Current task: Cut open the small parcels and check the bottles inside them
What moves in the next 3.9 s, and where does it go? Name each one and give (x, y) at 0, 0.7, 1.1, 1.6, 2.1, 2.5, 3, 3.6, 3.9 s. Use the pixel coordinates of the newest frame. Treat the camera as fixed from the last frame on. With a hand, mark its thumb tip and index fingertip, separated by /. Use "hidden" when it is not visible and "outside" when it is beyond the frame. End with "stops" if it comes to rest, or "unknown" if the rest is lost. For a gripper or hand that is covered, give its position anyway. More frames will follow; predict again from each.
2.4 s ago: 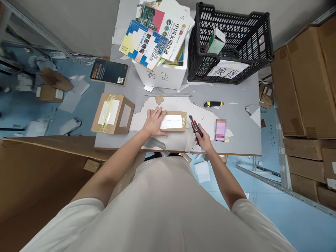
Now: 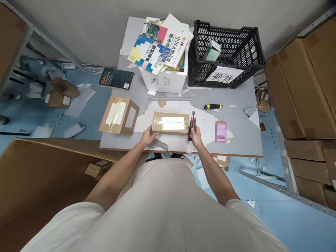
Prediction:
red and black utility knife: (192, 126) (192, 129) (190, 134) (195, 123) (208, 121) (172, 124) (168, 124) (199, 127) (198, 133)
left hand: (160, 133)/(156, 125) (157, 134)/(156, 130) (159, 141)/(157, 134) (160, 131)/(154, 125) (160, 130)/(153, 123) (163, 137)/(163, 132) (162, 134)/(165, 130) (162, 133)/(164, 129) (172, 137)/(172, 118)
right hand: (192, 127)/(192, 126) (191, 131)/(192, 129) (190, 137)/(191, 135) (195, 126)/(195, 125) (207, 129)/(209, 125) (178, 130)/(173, 121) (174, 126)/(162, 122) (210, 132)/(199, 126) (200, 139)/(201, 129)

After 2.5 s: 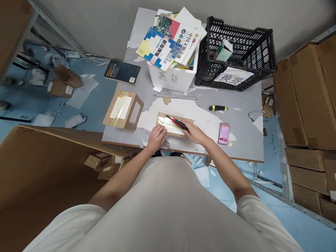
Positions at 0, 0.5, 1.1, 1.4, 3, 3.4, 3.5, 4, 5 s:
small long taped cardboard parcel: (174, 126) (175, 123) (175, 122) (173, 124) (174, 126) (174, 127) (174, 124) (172, 118) (171, 125)
red and black utility knife: (178, 123) (173, 123) (204, 128) (202, 134) (203, 132) (197, 120) (195, 116) (189, 101) (196, 112)
left hand: (167, 136)/(167, 131) (166, 132)/(169, 128) (166, 131)/(168, 127) (175, 136)/(177, 117) (172, 134)/(166, 111) (162, 114)/(162, 111) (160, 113)/(161, 114) (166, 134)/(163, 134) (159, 133)/(152, 128)
right hand: (184, 130)/(179, 120) (179, 126)/(168, 120) (215, 134)/(204, 127) (204, 140)/(205, 130) (201, 139)/(206, 130) unknown

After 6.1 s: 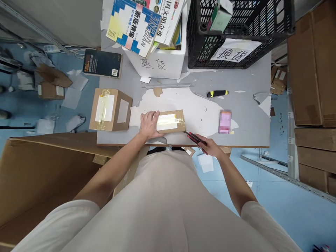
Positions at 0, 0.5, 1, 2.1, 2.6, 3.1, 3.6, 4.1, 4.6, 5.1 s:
red and black utility knife: (196, 139) (177, 117) (154, 122) (126, 135) (136, 137) (140, 140) (131, 144) (172, 142) (190, 131) (196, 117)
white paper scrap: hidden hidden (155, 125) (157, 125) (156, 128) (154, 129) (138, 129) (132, 108) (135, 97) (135, 97)
left hand: (164, 135)/(160, 112) (152, 120)/(149, 110) (148, 124)/(150, 124) (147, 122)/(150, 124) (149, 124)/(150, 127) (143, 124)/(145, 128) (130, 116)/(134, 110) (118, 98)/(116, 95) (148, 121)/(140, 108) (156, 130)/(151, 118)
right hand: (201, 145)/(196, 135) (182, 122)/(185, 111) (169, 127)/(171, 113) (150, 133)/(151, 130) (155, 148)/(153, 133) (157, 150)/(154, 135) (152, 151)/(150, 137) (180, 148)/(185, 135) (189, 136)/(193, 124) (195, 118)/(193, 115)

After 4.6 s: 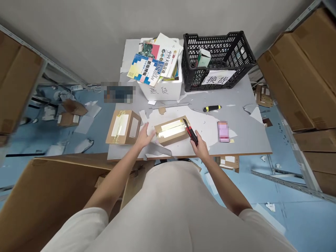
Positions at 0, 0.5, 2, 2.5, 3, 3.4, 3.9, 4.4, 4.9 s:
small long taped cardboard parcel: (172, 130) (173, 130) (173, 129) (172, 131) (173, 130) (173, 129) (171, 125) (171, 121) (171, 117)
red and black utility knife: (191, 132) (195, 122) (194, 135) stops
green and white bottle carton: hidden hidden (173, 128) (173, 128) (168, 130) (177, 128) (180, 121) (188, 104) (178, 139)
left hand: (155, 131)/(149, 123) (162, 139)/(158, 130) (172, 137)/(171, 137) (167, 141)/(155, 125) unknown
right hand: (191, 141)/(194, 131) (194, 126)/(193, 124) (180, 134)/(181, 137) (188, 130)/(185, 130) (168, 133)/(167, 129) (160, 132)/(160, 130) (183, 126)/(180, 119) (199, 118)/(200, 108) (182, 146)/(180, 142)

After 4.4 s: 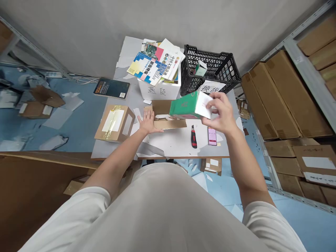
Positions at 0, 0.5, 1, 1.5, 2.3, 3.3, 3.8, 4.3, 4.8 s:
small long taped cardboard parcel: (168, 121) (169, 118) (165, 114) stops
green and white bottle carton: (191, 106) (174, 139) (171, 140) (170, 140) (172, 138) (175, 137) stops
cream bottle with steel lid: hidden hidden hidden hidden hidden (174, 140) (172, 140) (175, 138) (177, 125)
right hand: (201, 119)/(203, 110) (178, 146)/(177, 141) (174, 146)/(173, 139) (175, 145)/(170, 138) (179, 131)/(178, 124) (180, 146)/(180, 146) (173, 143)/(175, 140) (177, 144)/(177, 139) (185, 122)/(186, 115)

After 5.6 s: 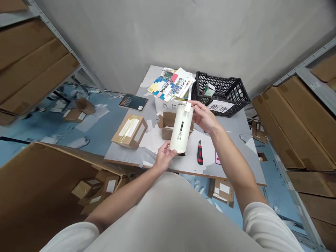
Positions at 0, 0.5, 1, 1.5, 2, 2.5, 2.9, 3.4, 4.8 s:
green and white bottle carton: (182, 153) (182, 153) (182, 153) (182, 153) (182, 153) (178, 145) (175, 146) (176, 147) (180, 149)
cream bottle with steel lid: (182, 127) (183, 128) (183, 127) (181, 127) (183, 129) (187, 140) (178, 147) (178, 150) hidden
left hand: (175, 151)/(175, 142) (174, 146)/(173, 140) (168, 139)/(178, 139) (167, 139)/(180, 144) (165, 140)/(180, 147) (182, 158)/(176, 138) (180, 157)/(177, 140) stops
right hand: (195, 105)/(187, 105) (189, 114)/(189, 107) (194, 112)/(191, 105) (199, 114)/(195, 108) (193, 115)/(195, 108) (197, 139)/(200, 132) (180, 153)/(180, 148) (180, 161)/(181, 150) (182, 147)/(187, 134)

